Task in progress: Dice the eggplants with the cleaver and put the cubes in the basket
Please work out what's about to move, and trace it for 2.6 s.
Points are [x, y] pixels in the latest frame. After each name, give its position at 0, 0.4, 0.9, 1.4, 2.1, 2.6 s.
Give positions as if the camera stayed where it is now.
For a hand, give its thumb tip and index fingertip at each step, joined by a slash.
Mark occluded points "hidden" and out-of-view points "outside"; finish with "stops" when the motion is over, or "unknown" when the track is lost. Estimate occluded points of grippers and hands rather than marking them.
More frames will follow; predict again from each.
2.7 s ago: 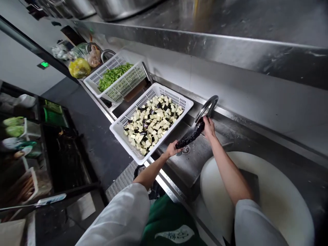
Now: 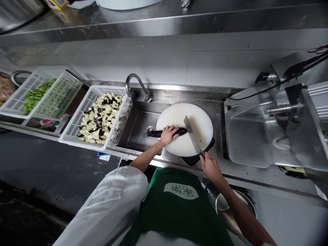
long dark purple eggplant: [167, 133] [168, 133] [171, 133] [165, 136] [159, 137] [158, 137]
left hand: [178, 134]/[178, 129] [176, 136]/[179, 128] [167, 144]/[174, 144] [169, 133]/[171, 127] [162, 133]/[164, 137] [165, 134]/[163, 134]
right hand: [201, 158]/[202, 157] [192, 148]/[195, 148] [199, 151]/[201, 151] [203, 155]/[205, 156] [201, 159]/[202, 159] [198, 154]/[199, 155]

